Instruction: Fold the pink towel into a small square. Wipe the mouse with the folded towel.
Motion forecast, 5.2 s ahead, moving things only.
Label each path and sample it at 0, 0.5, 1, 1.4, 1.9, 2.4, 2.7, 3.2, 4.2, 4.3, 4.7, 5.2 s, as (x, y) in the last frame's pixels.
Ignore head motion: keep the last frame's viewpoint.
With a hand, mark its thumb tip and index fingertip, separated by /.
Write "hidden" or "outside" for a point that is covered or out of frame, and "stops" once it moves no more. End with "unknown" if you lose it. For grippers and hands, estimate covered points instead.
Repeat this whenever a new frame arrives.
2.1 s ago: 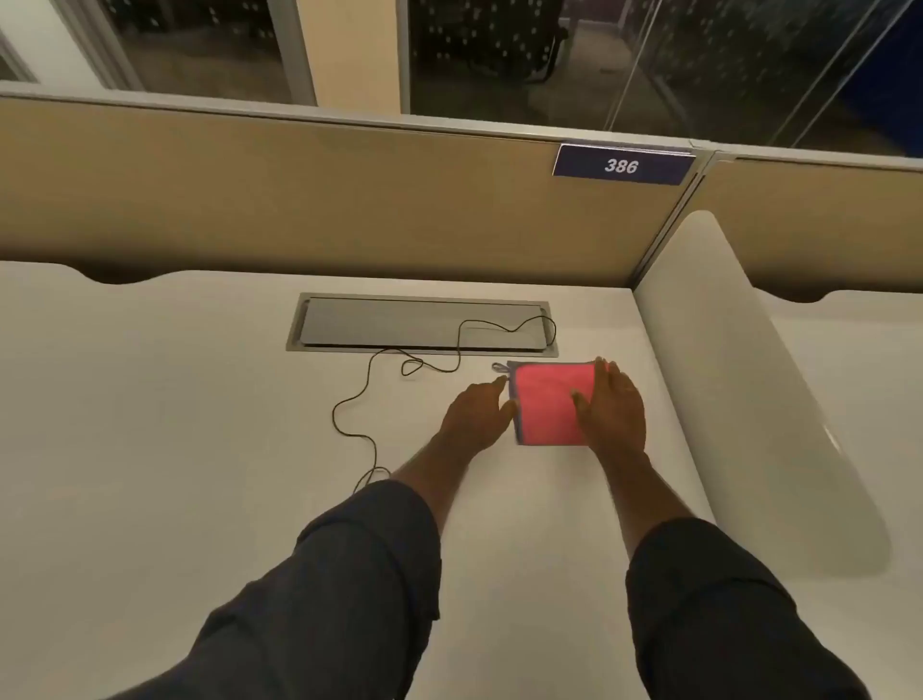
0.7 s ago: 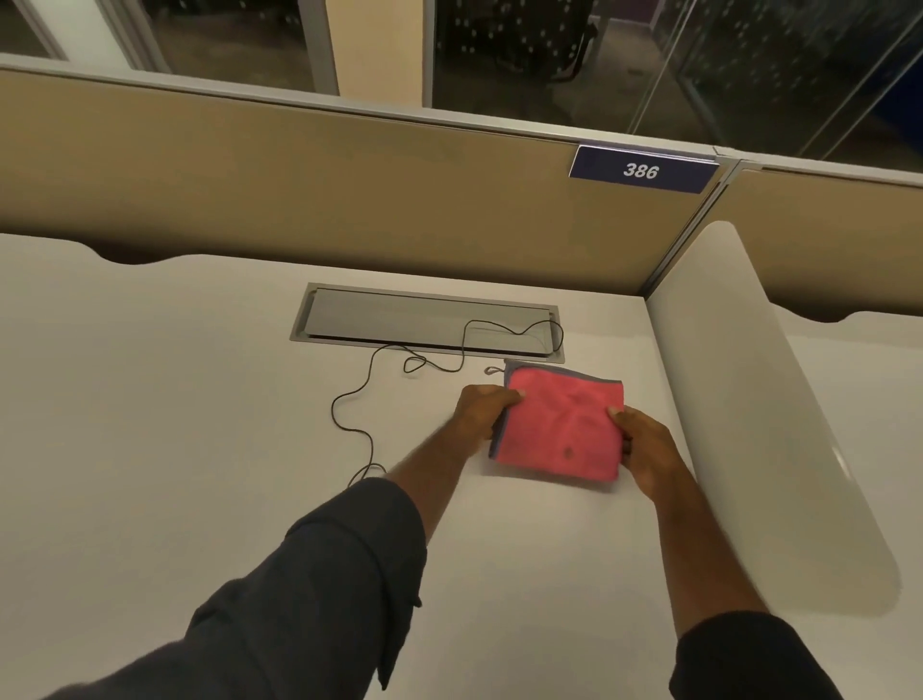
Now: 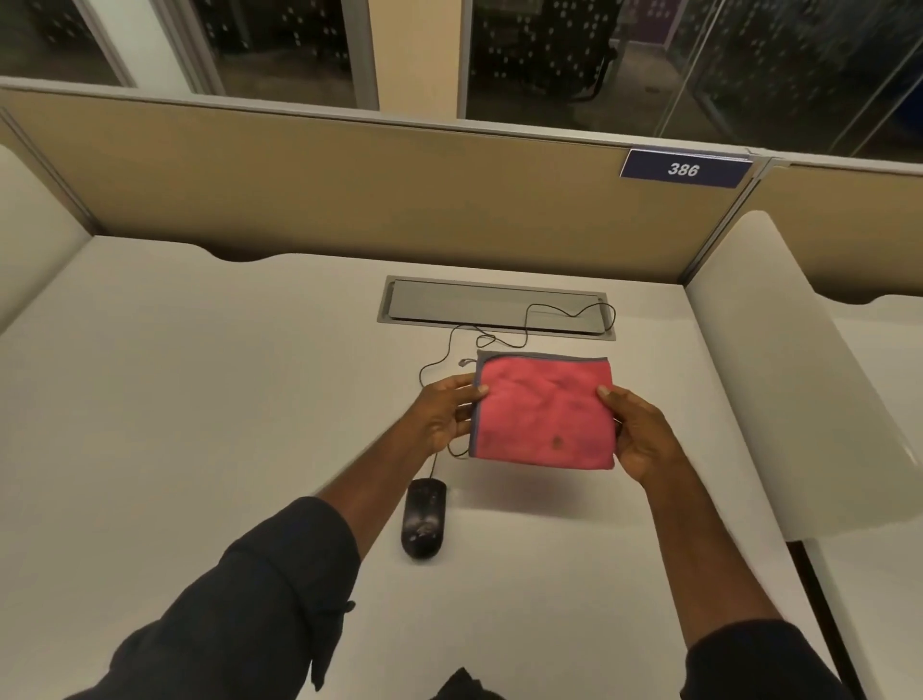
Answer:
pink towel with grey trim: (542, 411) (456, 431) (391, 451) (370, 435) (359, 422) (361, 431) (370, 487) (413, 481) (493, 514) (491, 516) (506, 513) (471, 493)
left hand: (489, 394)/(487, 383) (394, 409)/(399, 400) (379, 416)/(379, 407) (375, 409)/(378, 406) (322, 395)/(334, 394) (315, 417)/(327, 410) (348, 448)/(353, 406) (421, 456)/(422, 428) (491, 533)/(497, 470) (488, 535)/(491, 467) (420, 554)/(409, 461) (424, 566)/(409, 464)
right hand: (597, 391)/(591, 389) (510, 414)/(513, 410) (411, 422)/(425, 414) (352, 447)/(374, 411) (376, 439)/(411, 424) (365, 445)/(414, 407) (398, 468)/(402, 386) (418, 485)/(446, 439) (500, 497)/(506, 471) (500, 503)/(503, 471) (513, 508)/(527, 461) (477, 505)/(464, 443)

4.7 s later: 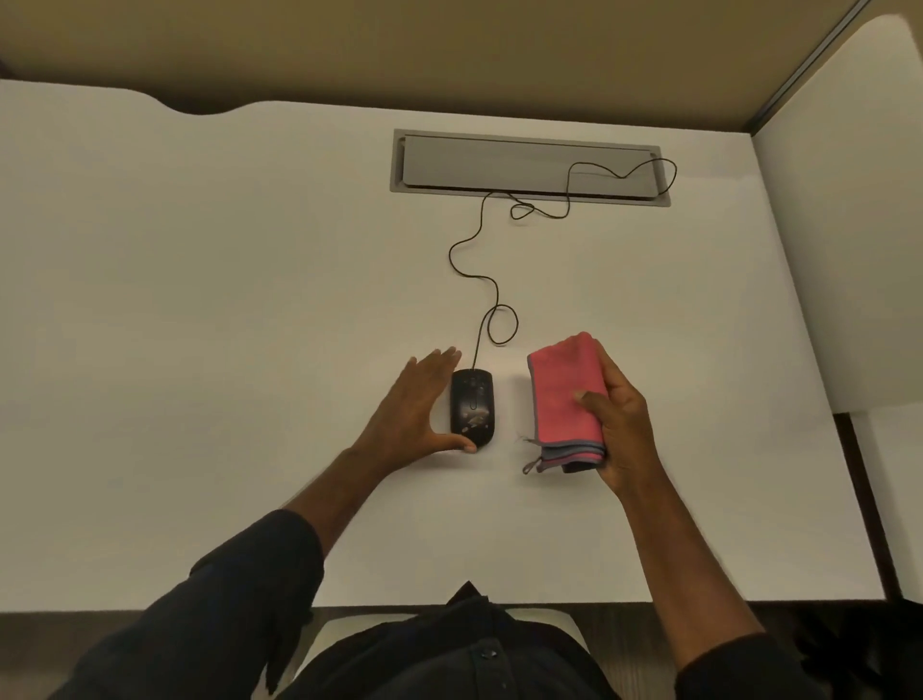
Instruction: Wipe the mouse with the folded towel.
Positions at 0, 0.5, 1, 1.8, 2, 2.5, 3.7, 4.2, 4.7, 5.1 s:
pink towel with grey trim: (567, 403) (529, 384) (521, 396) (515, 401) (513, 404) (507, 426) (508, 427) (515, 442) (520, 444) (504, 434)
right hand: (577, 398)/(589, 348) (535, 396)/(520, 331) (497, 406)/(489, 366) (486, 407)/(487, 368) (487, 411)/(490, 372) (482, 447)/(490, 392) (483, 447)/(485, 392) (488, 474)/(490, 409) (505, 478)/(488, 428) (486, 462)/(466, 422)

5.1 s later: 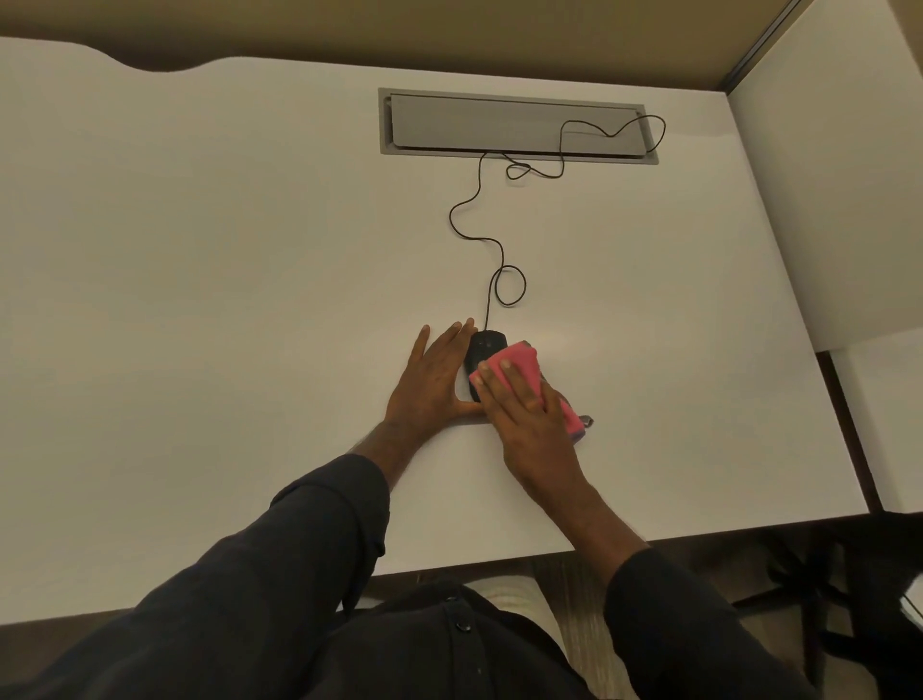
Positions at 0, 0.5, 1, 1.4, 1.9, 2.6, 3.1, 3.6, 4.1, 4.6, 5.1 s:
pink towel with grey trim: (526, 390) (527, 388) (538, 390) (548, 406) (527, 381) (528, 385) (532, 388) (542, 407) (575, 422) (571, 429) (501, 396)
left hand: (506, 406)/(471, 325) (505, 406)/(471, 324) (503, 413)/(472, 325) (504, 411)/(470, 326) (505, 406)/(472, 328) (504, 407)/(471, 326) (502, 410)/(471, 328) (504, 407)/(471, 326) (499, 414)/(470, 325) (499, 410)/(460, 316) (459, 338)/(487, 355)
right hand: (510, 419)/(487, 382) (513, 419)/(489, 378) (525, 420)/(499, 379) (539, 436)/(510, 393) (507, 410)/(481, 368) (512, 420)/(482, 377) (523, 417)/(491, 380) (531, 441)/(502, 399) (561, 455)/(539, 399) (590, 431)/(606, 374) (523, 400)/(522, 337)

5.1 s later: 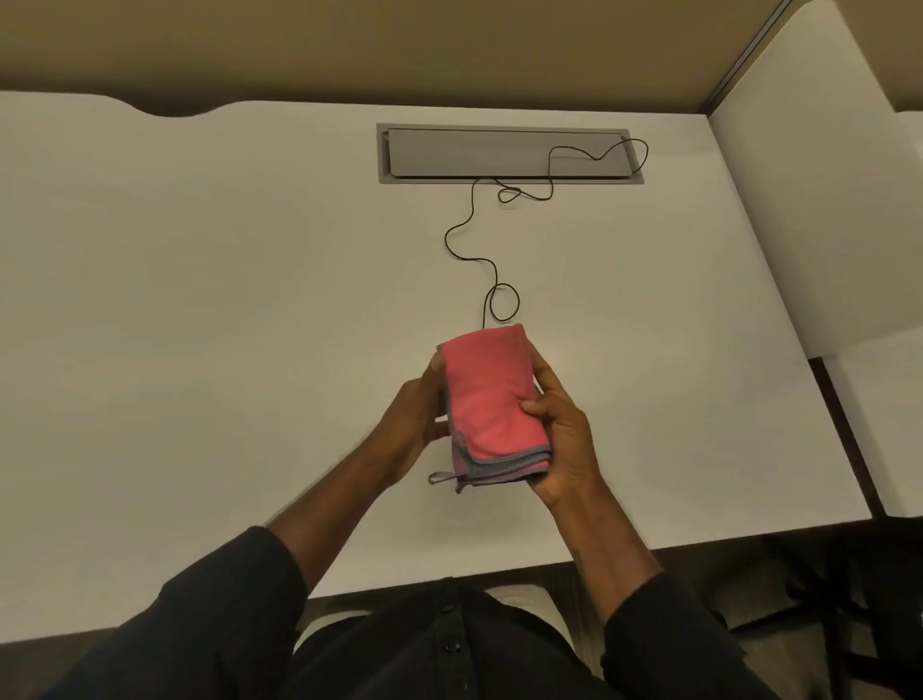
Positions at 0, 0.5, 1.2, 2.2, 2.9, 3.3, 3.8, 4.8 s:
pink towel with grey trim: (493, 406) (436, 357) (440, 368) (411, 340) (455, 360) (452, 359) (455, 359) (454, 376)
left hand: (450, 351)/(480, 367) (445, 365)/(426, 338) (458, 390)/(423, 328) (426, 354)/(412, 311) (454, 383)/(460, 361) (448, 383)/(457, 360) (442, 384)/(457, 361) (439, 402)/(455, 376)
right hand: (514, 409)/(512, 349) (469, 378)/(465, 351) (461, 353)/(443, 366) (469, 415)/(500, 343) (468, 413)/(503, 343) (468, 412)/(504, 338) (469, 415)/(503, 344) (469, 416)/(502, 347)

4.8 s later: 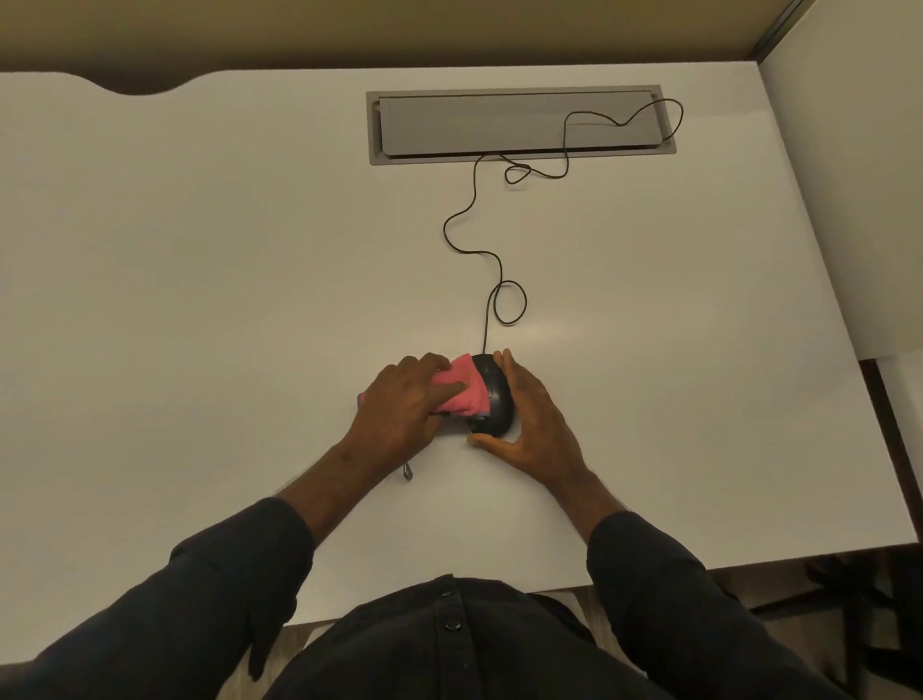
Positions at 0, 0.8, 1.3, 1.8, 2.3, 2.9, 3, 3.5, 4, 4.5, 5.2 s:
pink towel with grey trim: (453, 390) (458, 397) (458, 377) (460, 370) (452, 422) (457, 366) (463, 386) (467, 367) (470, 403) (469, 362) (472, 397)
left hand: (437, 418)/(454, 390) (445, 422)/(461, 399) (451, 398)/(465, 375) (453, 384)/(466, 367) (441, 446)/(457, 421) (452, 382)/(461, 367) (453, 405)/(463, 389) (459, 379)/(473, 366) (464, 425)/(476, 400) (466, 372)/(477, 360) (469, 414)/(482, 391)

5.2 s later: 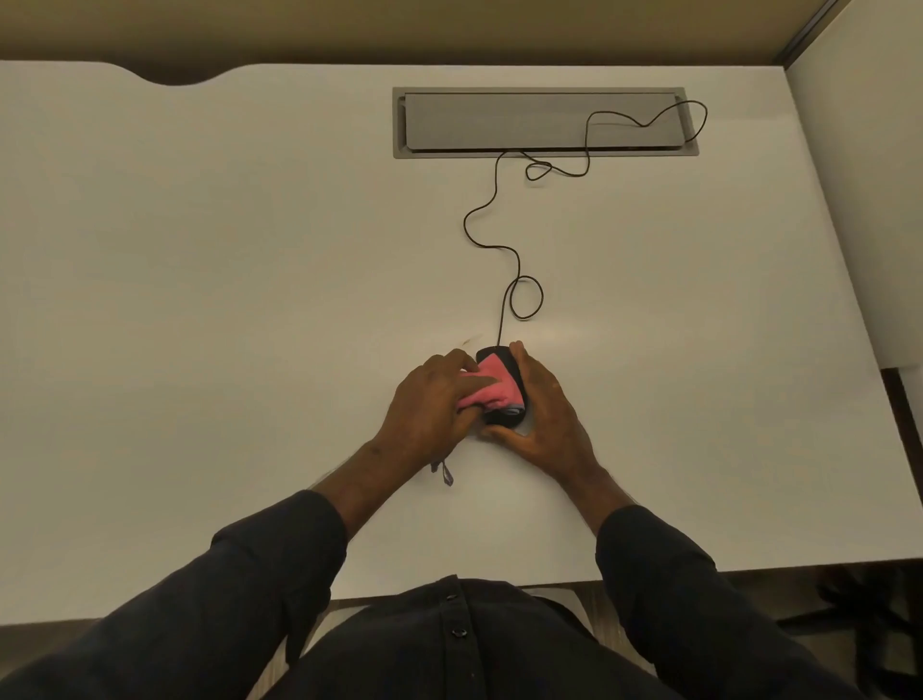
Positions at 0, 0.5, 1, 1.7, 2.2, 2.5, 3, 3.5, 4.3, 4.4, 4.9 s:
pink towel with grey trim: (486, 387) (457, 371) (442, 402) (510, 404) (526, 440) (548, 423) (616, 400) (602, 368) (527, 380) stops
left hand: (482, 403)/(495, 381) (467, 386)/(472, 358) (421, 359)/(457, 351) (490, 409)/(482, 342) (534, 411)/(495, 349) (567, 396)/(527, 334) (510, 396)/(499, 359) (514, 432)/(474, 338) (513, 432)/(479, 341) stops
right hand: (481, 426)/(518, 350) (498, 404)/(546, 335) (436, 435)/(449, 376) (500, 420)/(521, 363) (578, 400)/(602, 361) (559, 426)/(580, 366) (630, 385)/(639, 358) (594, 361)/(619, 308) (518, 378)/(525, 334) (515, 381)/(524, 340) (505, 412)/(517, 343)

